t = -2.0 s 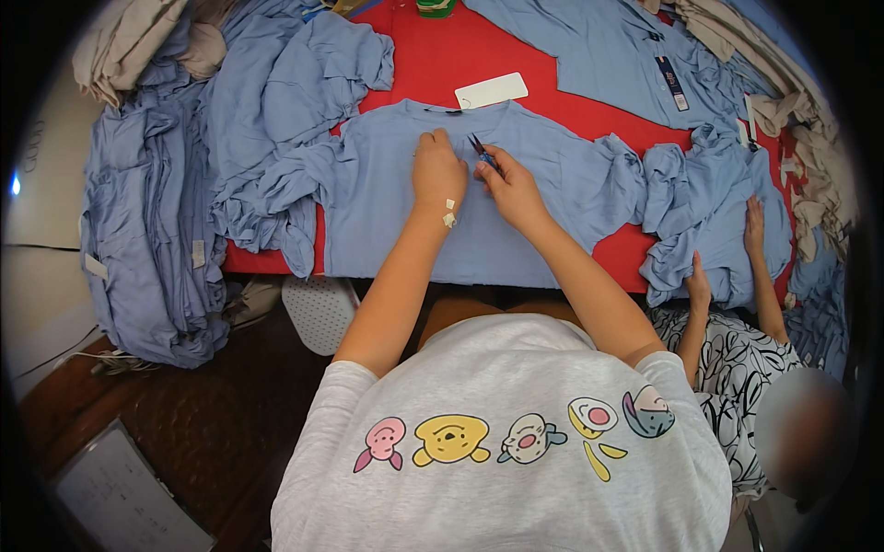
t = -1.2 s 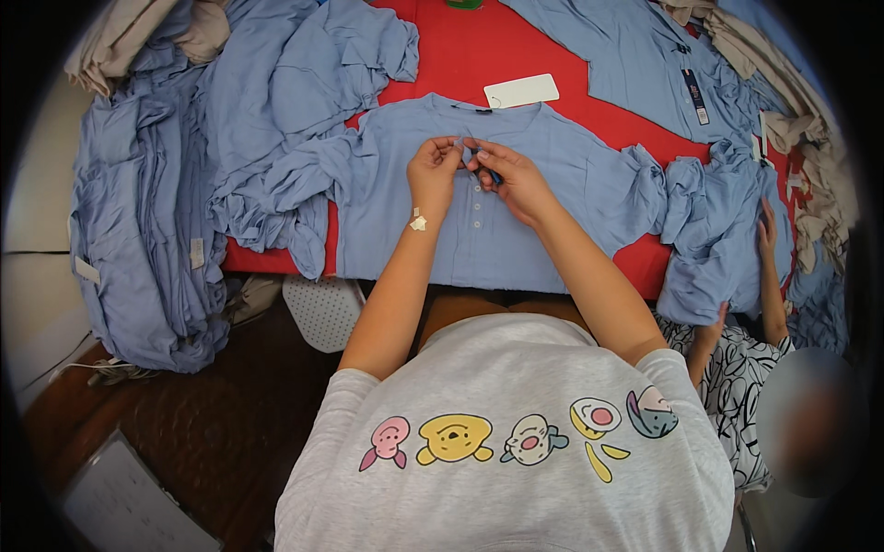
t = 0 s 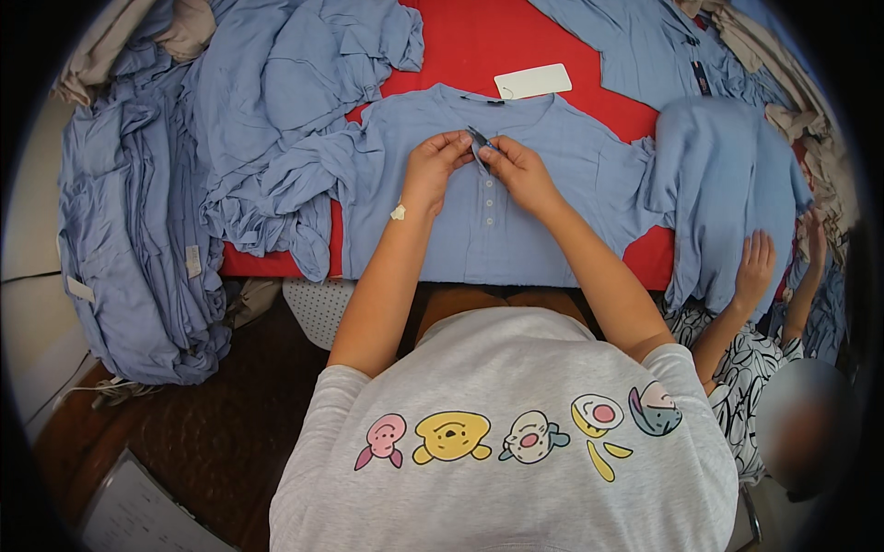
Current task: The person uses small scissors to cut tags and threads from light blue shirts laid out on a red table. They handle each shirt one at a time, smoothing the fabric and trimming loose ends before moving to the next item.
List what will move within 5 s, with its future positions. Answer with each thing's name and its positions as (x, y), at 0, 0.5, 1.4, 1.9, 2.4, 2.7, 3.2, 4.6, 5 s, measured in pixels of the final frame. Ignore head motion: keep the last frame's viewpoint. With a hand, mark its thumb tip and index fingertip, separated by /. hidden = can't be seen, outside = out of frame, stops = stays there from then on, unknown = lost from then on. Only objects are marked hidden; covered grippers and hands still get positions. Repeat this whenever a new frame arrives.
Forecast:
small thread scissors: (483, 144) (555, 122) (560, 202) hidden hidden hidden (628, 263) (338, 188) (356, 168)
light blue buttoned shirt: (488, 197) (491, 199) (519, 193) (516, 191) (482, 196) (484, 200) (495, 196) (403, 255) (408, 254)
left hand: (464, 137)/(471, 136) (464, 137)/(468, 133) (552, 220)/(545, 146) (553, 222)/(544, 147) (332, 193)/(316, 149) (317, 199)/(305, 162) (353, 249)/(347, 232) (247, 211)/(261, 211) (255, 212)/(272, 206)
right hand: (482, 151)/(481, 159) (552, 134)/(538, 139) (577, 208)/(577, 174) (626, 198)/(637, 170) (635, 196)/(645, 170) (648, 208)/(653, 187) (617, 256)/(623, 258) (301, 202)/(309, 195) (319, 182)/(321, 181)

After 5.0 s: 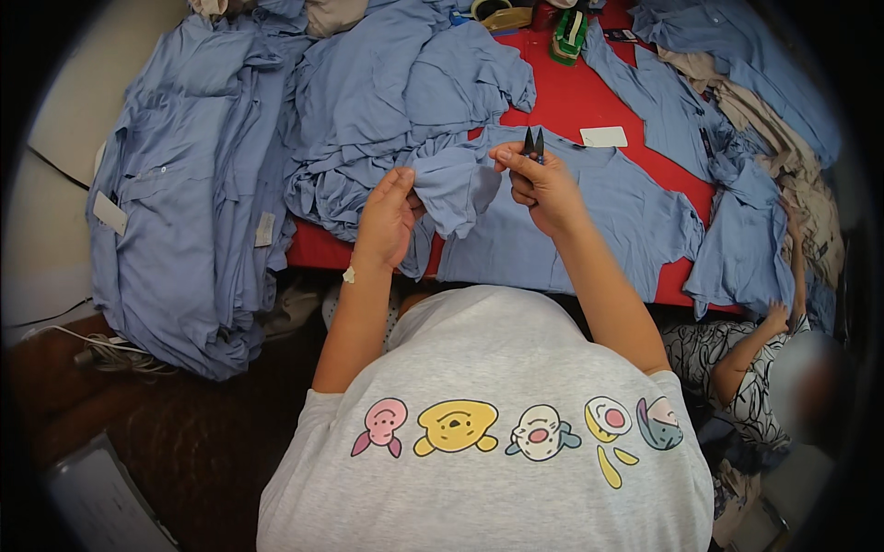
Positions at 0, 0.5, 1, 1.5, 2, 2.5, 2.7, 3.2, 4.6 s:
small thread scissors: (533, 149) (484, 159) (466, 187) (467, 187) (476, 192) (496, 144) (498, 138) (512, 166) (501, 168)
left hand: (410, 169)/(424, 171) (446, 184)/(450, 181) (433, 172)/(434, 180) (433, 178)/(438, 185) (371, 171)/(388, 184) (453, 201)/(447, 182) (468, 195)/(461, 187) (445, 179)/(458, 181) (442, 180)/(459, 181)
right hand: (501, 152)/(492, 156) (454, 165)/(452, 165) (463, 197)/(475, 181) (465, 193)/(472, 180) (458, 203)/(468, 184) (477, 137)/(489, 157) (471, 140)/(484, 162) (496, 169)/(499, 153) (491, 178)/(494, 165)

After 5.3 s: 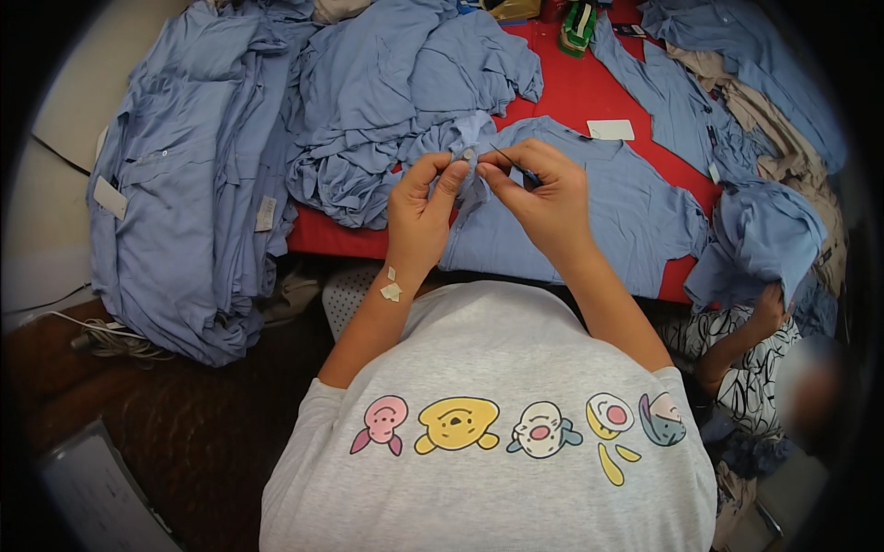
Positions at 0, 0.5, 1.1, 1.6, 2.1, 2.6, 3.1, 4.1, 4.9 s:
small thread scissors: (519, 168) (506, 142) (494, 154) (497, 157) (511, 143) (495, 166) (595, 276) (673, 249) (747, 83)
light blue buttoned shirt: (575, 211) (570, 208) (575, 204) (576, 203) (575, 203) (573, 209) (577, 211) (571, 212) (624, 108)
left hand: (462, 168)/(463, 170) (454, 168)/(453, 167) (444, 152)/(460, 150) (447, 153)/(462, 152) (458, 165)/(466, 158) (439, 159)/(452, 159) (401, 138)/(411, 137) (449, 205)/(458, 196) outside
right hand: (486, 174)/(492, 162) (491, 145)/(490, 142) (480, 164)/(485, 150) (485, 164)/(486, 158) (484, 164)/(485, 159) (468, 186)/(466, 157) (591, 312)/(594, 305) (662, 242)/(660, 246) (743, 62)/(729, 60)

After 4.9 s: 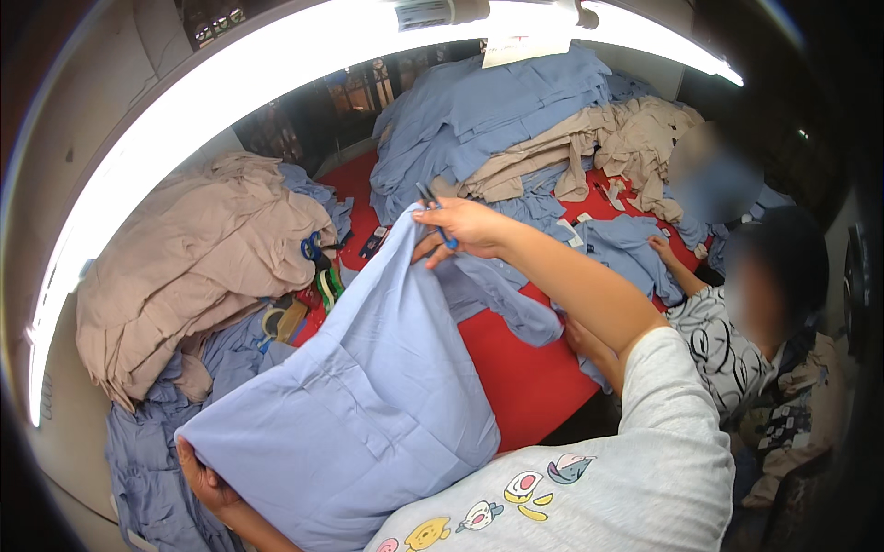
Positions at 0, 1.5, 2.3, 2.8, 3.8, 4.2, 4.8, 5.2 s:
small thread scissors: (438, 218) hidden hidden hidden hidden (711, 426) (502, 491) (496, 457)
light blue buttoned shirt: hidden (264, 416) (332, 279) (368, 499) (503, 509) (451, 437) (341, 473) (318, 511)
left hand: (178, 445)/(184, 430) (399, 466)/(403, 459) (250, 436)/(204, 441) (270, 506)/(264, 480) (445, 510)/(428, 461) (427, 523)/(438, 481) unknown
right hand: (414, 210)/(410, 220) (335, 369)/(345, 358) unknown

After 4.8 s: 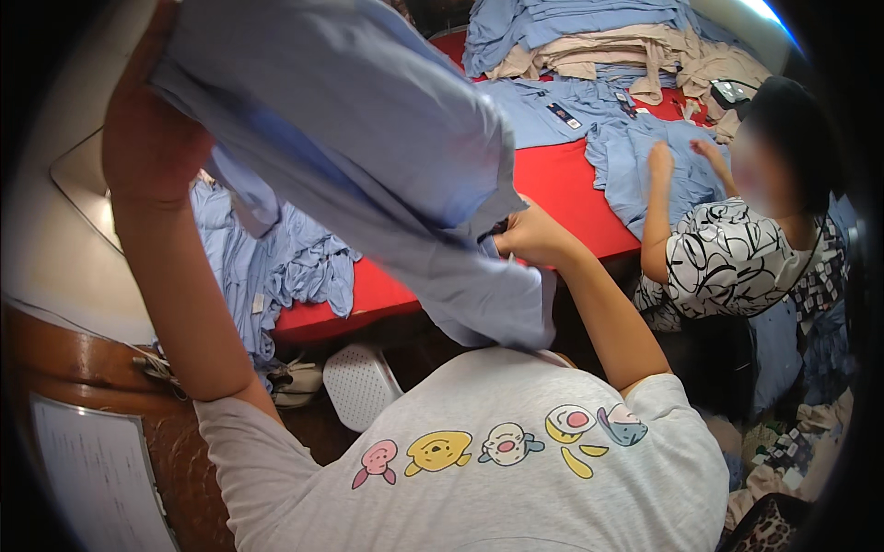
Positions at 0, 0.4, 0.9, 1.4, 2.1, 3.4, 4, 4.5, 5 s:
small thread scissors: (497, 230) (513, 237) (525, 222) (534, 212) hidden (479, 180) hidden hidden (449, 191)
light blue buttoned shirt: (373, 152) (339, 203) (405, 314) (448, 234) (443, 251) (436, 246) (433, 231) (440, 239) (436, 233)
left hand: (167, 21)/outside (103, 199)/(139, 101) (214, 311)/(227, 275) (373, 256)/(385, 257) (361, 319)/(357, 320) (407, 217)/(403, 211) (412, 193)/(405, 189) (396, 164)/(403, 166) (434, 220)/(436, 215)
right hand: (490, 243)/(473, 213) (505, 253)/(499, 242) (617, 188)/(597, 198) (518, 211)/(531, 218) (542, 261)/(551, 266) (468, 181)/(474, 177) (449, 180)/(447, 173) (445, 197)/(447, 192) (443, 196)/(449, 189)

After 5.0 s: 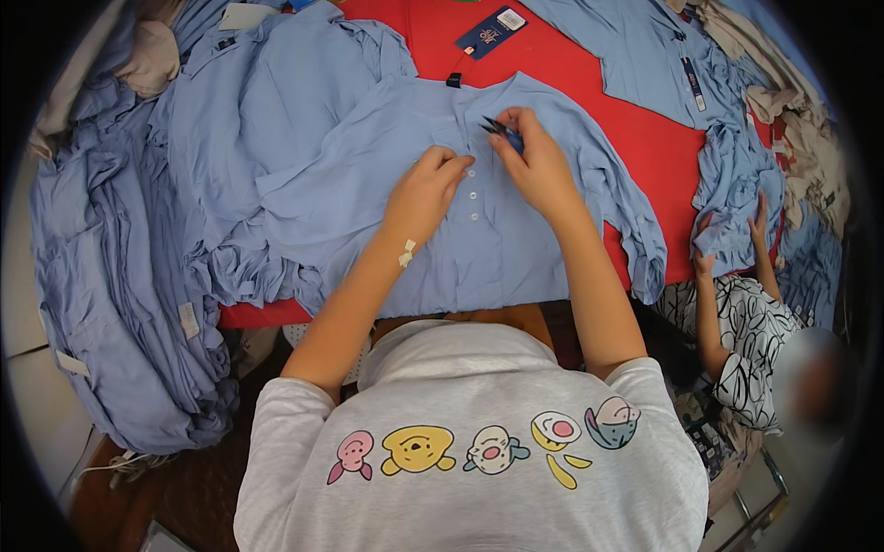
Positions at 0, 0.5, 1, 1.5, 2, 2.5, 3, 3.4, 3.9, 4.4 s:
small thread scissors: (504, 134) (490, 176) (543, 146) (485, 112) (550, 153) (598, 108) hidden hidden hidden (688, 207)
light blue buttoned shirt: (470, 214) (473, 213) (472, 214) (470, 214) (474, 218) (479, 224) (466, 204) (463, 208) (463, 212) (439, 218)
left hand: (461, 179)/(466, 170) (464, 175)/(461, 168) (471, 279)/(473, 273) (441, 126)/(450, 112) (415, 162)/(412, 158) (432, 133)/(435, 129) (535, 204)/(535, 146) (530, 197)/(518, 130) (584, 187)/(567, 132) (530, 231)/(494, 139)
right hand: (492, 142)/(503, 128) (486, 181)/(494, 168) (526, 146)/(538, 136) (487, 123)/(481, 111) (536, 164)/(537, 156) (584, 104)/(570, 89) (560, 196)/(555, 163) (629, 168)/(634, 142) (642, 231)/(654, 224) (690, 211)/(688, 204)

